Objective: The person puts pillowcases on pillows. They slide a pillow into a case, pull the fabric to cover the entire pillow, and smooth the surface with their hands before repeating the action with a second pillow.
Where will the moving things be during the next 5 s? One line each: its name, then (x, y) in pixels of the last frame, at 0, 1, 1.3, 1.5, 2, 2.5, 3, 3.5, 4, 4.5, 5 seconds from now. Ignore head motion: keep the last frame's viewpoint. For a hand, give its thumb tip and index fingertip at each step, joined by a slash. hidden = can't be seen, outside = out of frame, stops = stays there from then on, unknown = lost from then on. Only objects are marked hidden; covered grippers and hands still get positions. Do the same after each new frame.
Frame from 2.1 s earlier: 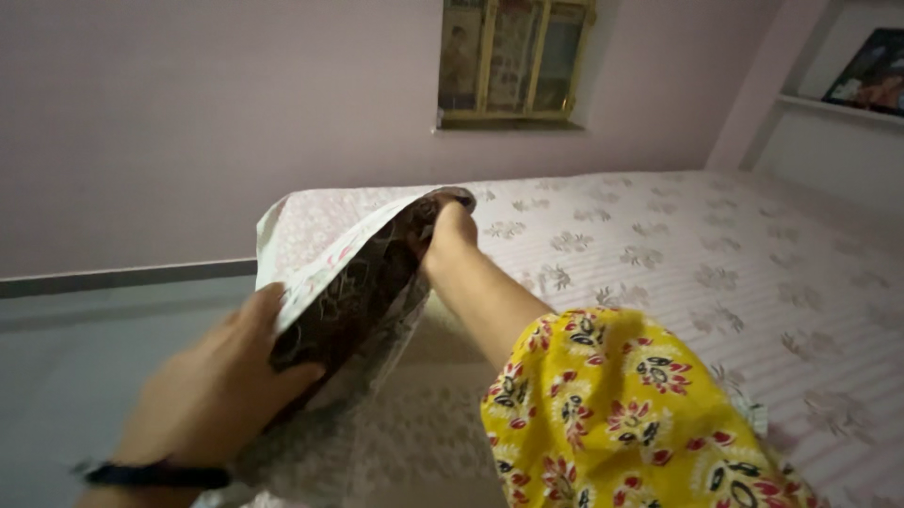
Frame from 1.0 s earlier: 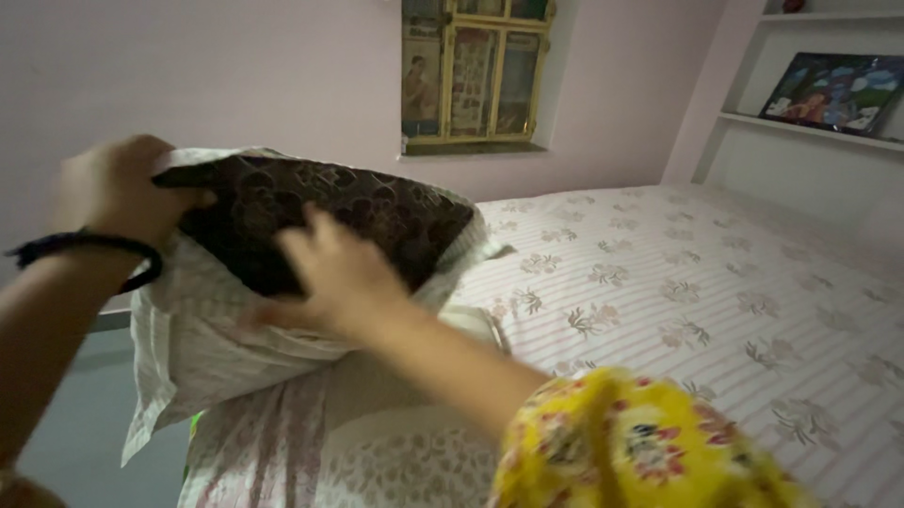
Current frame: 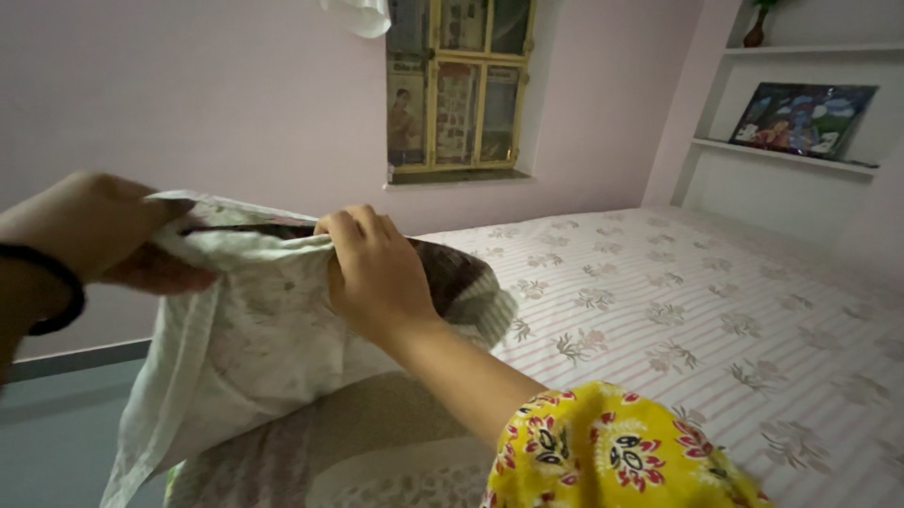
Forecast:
pillow in pink floral pillowcase: (290, 325) (240, 318) (242, 318) (246, 326) (204, 353) (168, 376) (212, 334) (236, 306) (308, 326) (294, 317) (300, 328)
left hand: (179, 206)/(187, 234) (78, 93)/(68, 65) (122, 130)/(104, 83) (272, 205)/(263, 120) (276, 260)/(265, 228) (214, 297)/(221, 210) (81, 263)/(51, 164) (2, 48)/outside (36, 171)/(39, 180) (38, 90)/(67, 116) (80, 109)/(61, 91)
right hand: (331, 254)/(324, 228) (354, 271)/(393, 185) (387, 279)/(405, 222) (388, 283)/(386, 243) (357, 291)/(361, 267) (389, 219)/(378, 226) (381, 93)/(375, 98) (437, 67)/(424, 84) (492, 131)/(484, 149) (224, 211)/(243, 94) (209, 160)/(253, 166)

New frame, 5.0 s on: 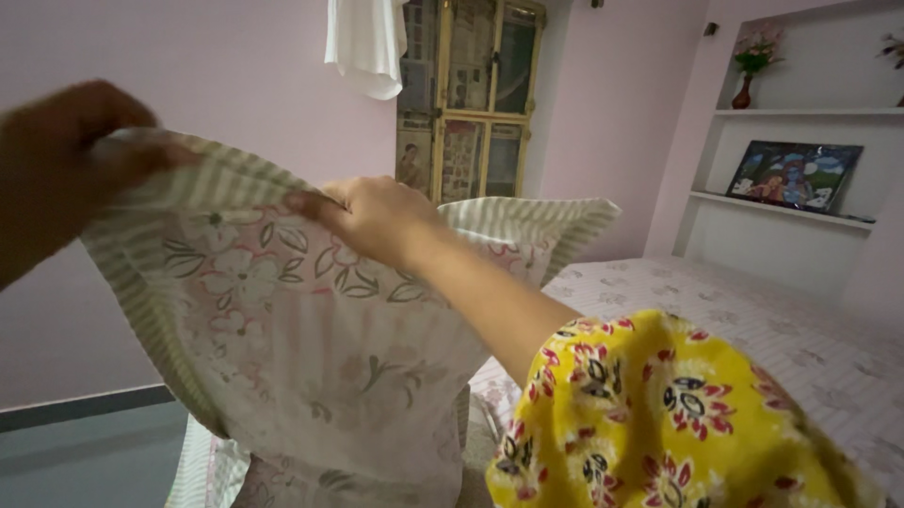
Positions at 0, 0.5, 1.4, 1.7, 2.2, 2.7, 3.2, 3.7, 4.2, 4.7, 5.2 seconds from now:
pillow in pink floral pillowcase: (346, 360) (338, 364) (364, 279) (378, 346) (389, 394) (382, 461) (384, 467) (386, 468) (393, 460) stops
left hand: (174, 163)/(157, 147) (202, 289)/(204, 272) (235, 171)/(234, 154) (265, 316)/(266, 289) (273, 432)/(283, 390) outside outside outside outside outside outside
right hand: (283, 207)/(310, 210) (395, 329)/(369, 236) (447, 201)/(426, 175) (458, 294)/(424, 272) (451, 435)/(434, 384) outside outside outside outside outside/(494, 483) outside

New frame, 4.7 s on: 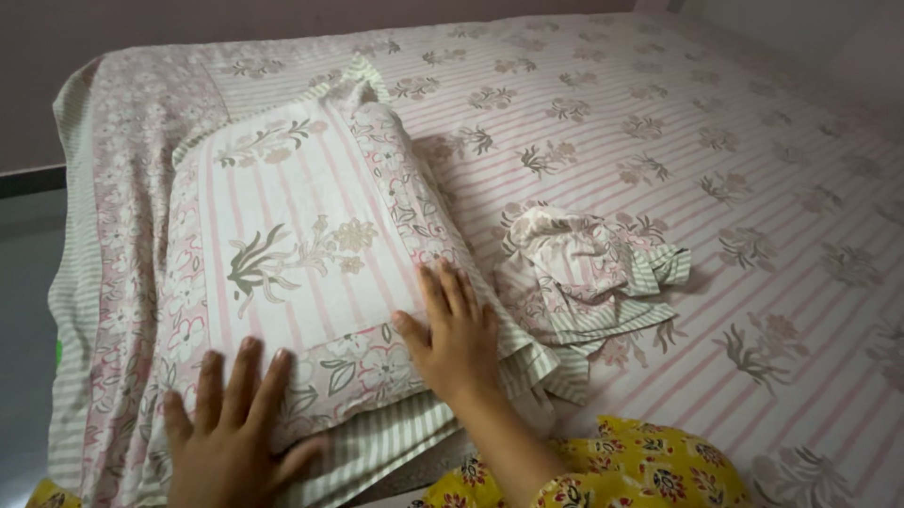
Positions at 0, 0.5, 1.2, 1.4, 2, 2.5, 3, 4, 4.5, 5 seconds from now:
left hand: (325, 437)/(280, 352) (283, 425)/(274, 361) (194, 479)/(213, 410) (209, 492)/(218, 419) (344, 310)/(337, 269) (346, 277)/(328, 233) (343, 274)/(331, 234) (349, 238)/(334, 202) (349, 212)/(345, 179) (361, 154)/(359, 139)
right hand: (396, 315)/(422, 265) (312, 438)/(286, 349) (335, 417)/(296, 389) (334, 424)/(300, 408) (372, 304)/(377, 261) (359, 262)/(365, 232) (374, 225)/(390, 197) (305, 181)/(305, 158) (352, 165)/(359, 147) (371, 171)/(375, 155)

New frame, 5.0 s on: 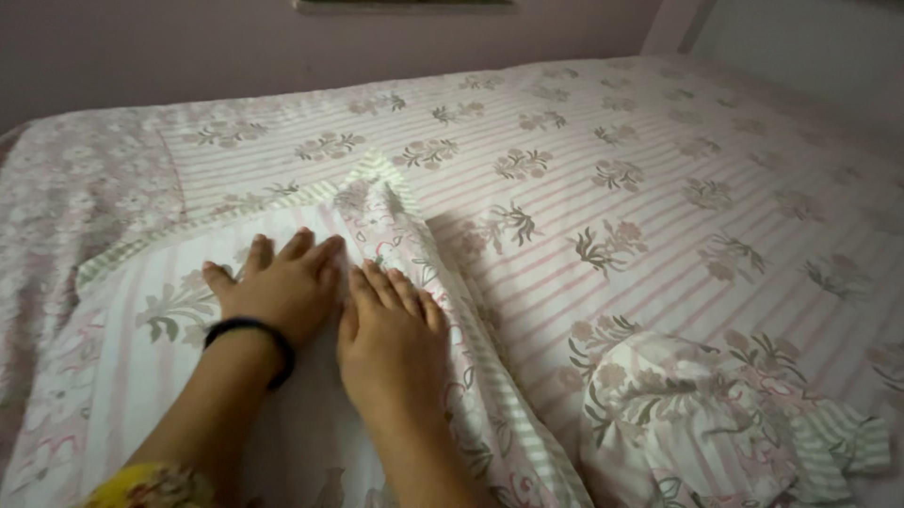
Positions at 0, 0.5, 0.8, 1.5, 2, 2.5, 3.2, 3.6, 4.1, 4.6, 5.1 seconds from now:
left hand: (336, 271)/(335, 239) (355, 232)/(346, 216) (360, 240)/(347, 216) (363, 239)/(351, 220) (357, 242)/(350, 227) (333, 241)/(327, 224) (236, 261)/(222, 258) (289, 258)/(280, 238) (195, 291)/(174, 278) (123, 387)/(110, 368) outside/(127, 483)
right hand: (351, 307)/(360, 273) (366, 300)/(372, 275) (385, 222)/(385, 212) (381, 212)/(401, 213) (429, 225)/(430, 220) (419, 200)/(428, 179) (370, 220)/(394, 200) (282, 247)/(286, 230) (269, 265)/(283, 236) (168, 363)/(190, 308) (242, 475)/(280, 380)

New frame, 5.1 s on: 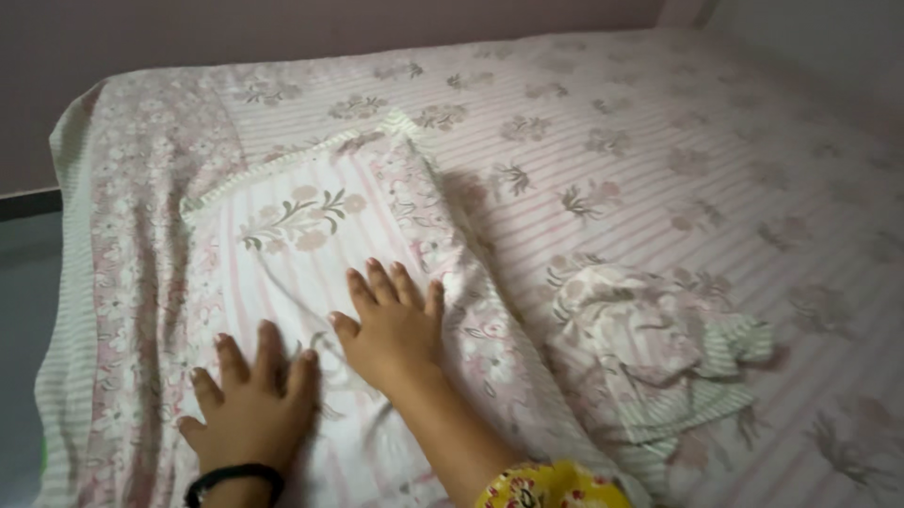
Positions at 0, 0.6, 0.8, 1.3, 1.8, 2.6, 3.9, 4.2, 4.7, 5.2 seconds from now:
pillow in pink floral pillowcase: (339, 353) (339, 353) (339, 353) (334, 329) (331, 331) (339, 337) outside outside outside outside
left hand: (314, 356)/(264, 324) (454, 438)/(424, 378) (428, 444)/(412, 396) (227, 411)/(184, 426) (209, 428)/(167, 445) (195, 445)/(183, 438) outside outside outside/(899, 379) (903, 462)/(839, 420)
right hand: (339, 315)/(355, 269) (453, 396)/(468, 342) (471, 424)/(489, 359) (452, 378)/(508, 325) (465, 374)/(497, 354) (497, 359)/(494, 329) outside outside outside outside

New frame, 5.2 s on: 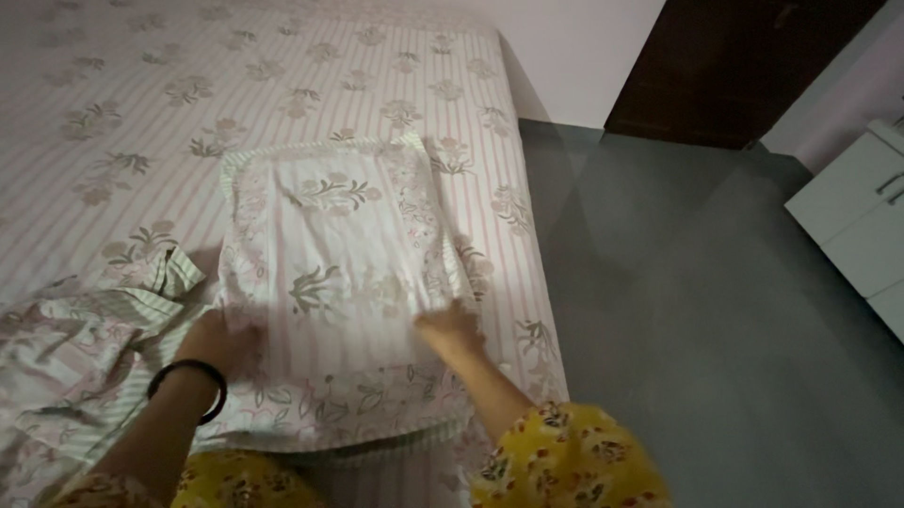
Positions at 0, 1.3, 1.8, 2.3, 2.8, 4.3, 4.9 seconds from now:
pillow in pink floral pillowcase: (346, 289) (347, 314) stops
left hand: (261, 327)/(234, 321) (67, 421)/(65, 377) outside outside outside outside outside
right hand: (417, 314)/(453, 304) (74, 409)/(68, 397) outside outside outside outside outside

